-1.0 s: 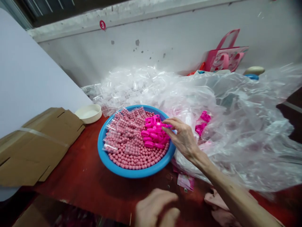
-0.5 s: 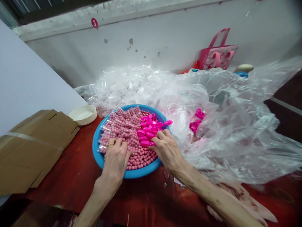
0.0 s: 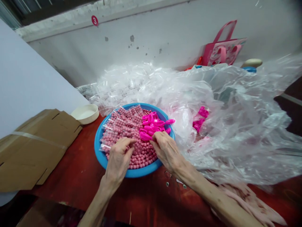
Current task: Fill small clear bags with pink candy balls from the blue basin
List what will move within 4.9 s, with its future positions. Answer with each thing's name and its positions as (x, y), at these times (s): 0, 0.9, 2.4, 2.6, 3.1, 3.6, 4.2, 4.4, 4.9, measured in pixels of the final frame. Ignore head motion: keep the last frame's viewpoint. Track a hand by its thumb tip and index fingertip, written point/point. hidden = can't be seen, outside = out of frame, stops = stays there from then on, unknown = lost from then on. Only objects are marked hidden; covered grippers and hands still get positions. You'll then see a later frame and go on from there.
magenta hinged plastic capsule: (147, 137) (142, 143) (139, 143) (138, 144) (142, 143) (138, 144) (142, 143) (139, 143) (123, 147)
left hand: (133, 145)/(138, 141) (143, 147)/(143, 141) (139, 145)/(140, 134) (139, 145)/(140, 136) (140, 145)/(141, 135) (138, 147)/(140, 134) (140, 145)/(139, 132) (137, 146)/(136, 135) (128, 148)/(123, 139)
right hand: (153, 143)/(150, 142) (149, 145)/(142, 143) (134, 155)/(141, 146) (138, 153)/(142, 150) (148, 141)/(150, 132) (132, 157)/(138, 143) (138, 159)/(140, 136) (143, 157)/(144, 133) (148, 132)/(145, 133)

